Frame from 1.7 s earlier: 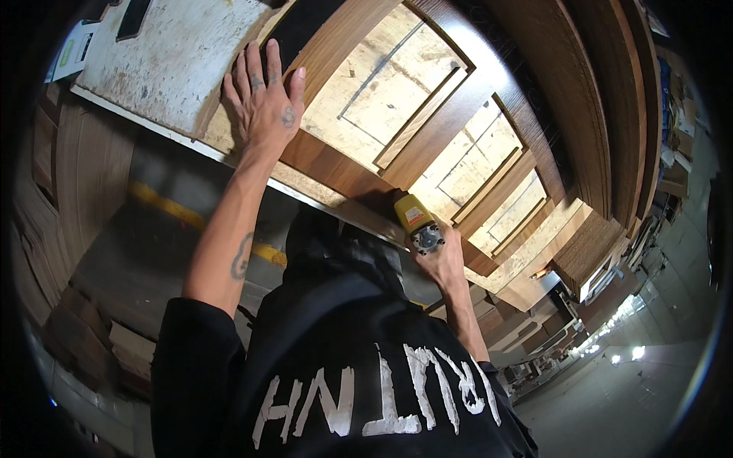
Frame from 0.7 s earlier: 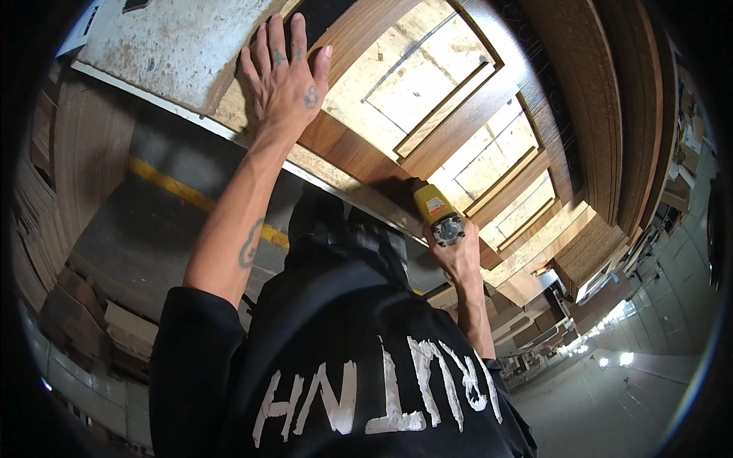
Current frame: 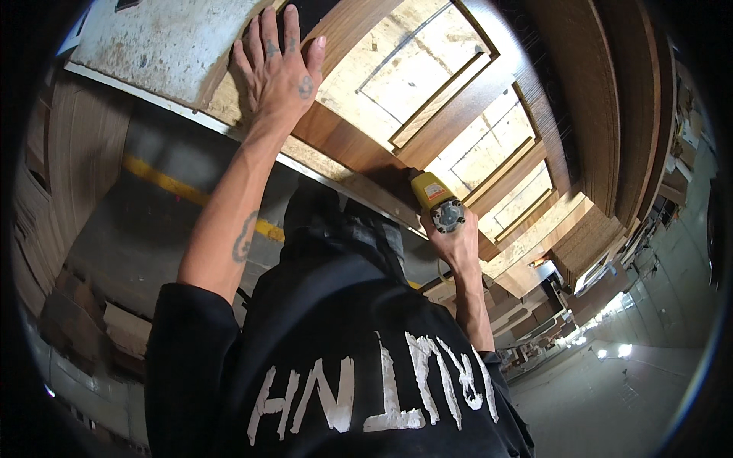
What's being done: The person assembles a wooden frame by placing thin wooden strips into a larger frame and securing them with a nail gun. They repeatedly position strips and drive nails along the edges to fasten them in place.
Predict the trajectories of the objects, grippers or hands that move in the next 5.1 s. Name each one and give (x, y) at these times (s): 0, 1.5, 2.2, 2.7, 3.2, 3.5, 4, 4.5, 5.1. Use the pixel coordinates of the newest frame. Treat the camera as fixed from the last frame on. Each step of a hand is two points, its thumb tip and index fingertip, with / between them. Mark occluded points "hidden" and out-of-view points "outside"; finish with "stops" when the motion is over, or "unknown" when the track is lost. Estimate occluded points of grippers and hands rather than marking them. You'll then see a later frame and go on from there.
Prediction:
yellow nail gun: (436, 199) (341, 135) (334, 125) (367, 152) (486, 281) (522, 246) (533, 245) stops
assembled three-opening wooden frame: (458, 114) (459, 129) (463, 120) (460, 116) (468, 133) (474, 129) (475, 126) (481, 133) (529, 171)
left hand: (321, 41)/(294, 8) (280, 87)/(275, 63) (274, 88)/(269, 61) (273, 84)/(267, 53) (299, 110)/(288, 79) (409, 123)/(400, 93) (418, 87)/(402, 60) (454, 102)/(439, 66) (550, 180)/(562, 138)
right hand: (425, 221)/(434, 201) (328, 164)/(344, 142) (328, 165)/(343, 123) (363, 187)/(378, 141) (473, 277)/(480, 273) (512, 246)/(519, 250) (507, 206)/(525, 206) (524, 224)/(544, 229) (519, 277)/(534, 286)

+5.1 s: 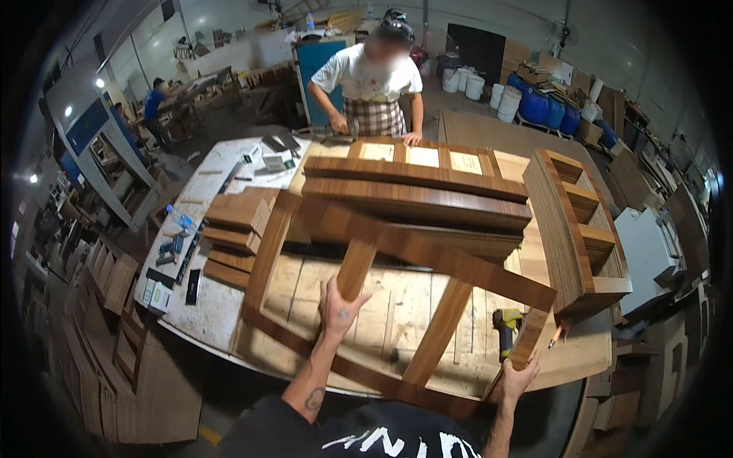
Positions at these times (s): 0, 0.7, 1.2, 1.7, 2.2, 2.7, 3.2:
assembled three-opening wooden frame: (395, 303) (598, 296) (614, 249) (598, 211) (591, 222) (598, 232) (583, 240)
left hand: (366, 295)/(338, 276) (604, 294)/(624, 260) (616, 215)/(619, 196) (596, 188)/(591, 173) (585, 271)/(560, 255) (583, 252)/(556, 244) (567, 317)/(561, 320)
right hand: (509, 362)/(539, 350) (549, 403)/(543, 408) (607, 368)/(602, 372) (616, 308)/(610, 310) (620, 288)/(624, 286) (613, 276)/(616, 277) (623, 271)/(628, 271)

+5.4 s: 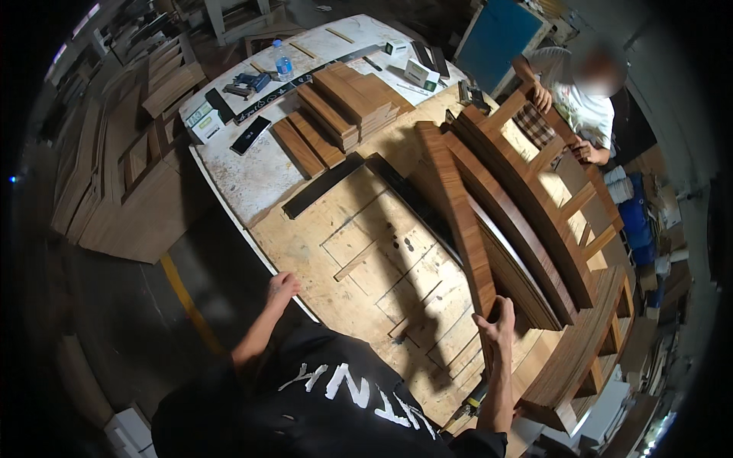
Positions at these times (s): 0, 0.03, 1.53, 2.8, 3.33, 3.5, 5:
long brown wooden board: (464, 223) (453, 224) (437, 249) stops
long brown wooden board: hidden hidden (364, 285) (348, 319) (359, 337) (345, 311) (362, 339)
left hand: (294, 275)/(297, 276) (296, 273)/(299, 274) (276, 270)/(273, 263) (355, 177)/(388, 186) (323, 145)/(320, 153) (311, 139)/(310, 146) (340, 136)/(340, 144)
right hand: (473, 317)/(494, 299) (468, 318)/(488, 299) (395, 342)/(415, 325) (393, 360)/(408, 354) (408, 385)/(423, 387) (403, 380)/(416, 382) (415, 385)/(420, 385)

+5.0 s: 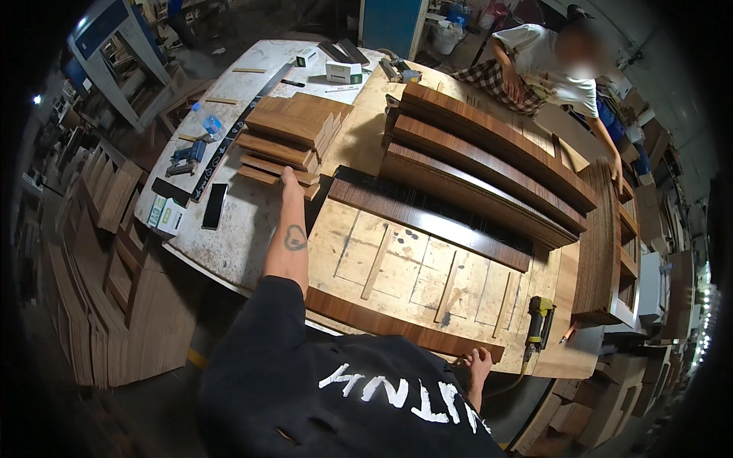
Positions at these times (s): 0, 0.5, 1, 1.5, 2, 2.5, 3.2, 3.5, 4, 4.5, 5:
long brown wooden board: (401, 330) (387, 324) stops
short wooden strip: hidden (273, 191) (356, 273) (296, 230) (312, 236) (310, 222) (309, 228) stops
short wooden strip: hidden hidden (411, 268) (392, 265) (382, 263) stops
short wooden strip: hidden hidden hidden (415, 260) (405, 265) (406, 264) (429, 273) (458, 287) (454, 279) stops
left hand: (278, 161)/(282, 167) (275, 197)/(277, 195) (348, 266)/(341, 279) (321, 244)/(307, 221) (319, 246)/(305, 226) (313, 243)/(295, 226) (388, 272)/(378, 246) (386, 270)/(383, 246) (388, 272)/(385, 247) (291, 167)/(281, 178) (282, 174)/(286, 175)
right hand: (471, 343)/(475, 341) (435, 289)/(441, 279) (408, 275)/(407, 266) (399, 280)/(430, 261) (391, 277)/(418, 260) (396, 274)/(418, 255) (416, 283)/(442, 263) (444, 297)/(470, 282) (442, 285)/(461, 272) (453, 287)/(474, 278) (458, 315)/(472, 310)

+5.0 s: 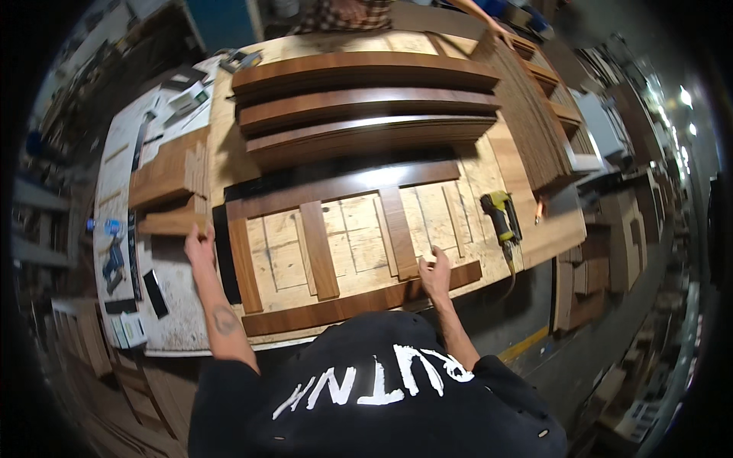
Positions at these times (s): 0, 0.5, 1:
short wooden strip: (174, 223) (452, 224) (450, 216)
left hand: (194, 224)/(199, 222) (430, 277)/(423, 272) (383, 305)/(376, 304)
right hand: (419, 258)/(432, 245) (438, 239)/(464, 212) (445, 225)/(453, 209)

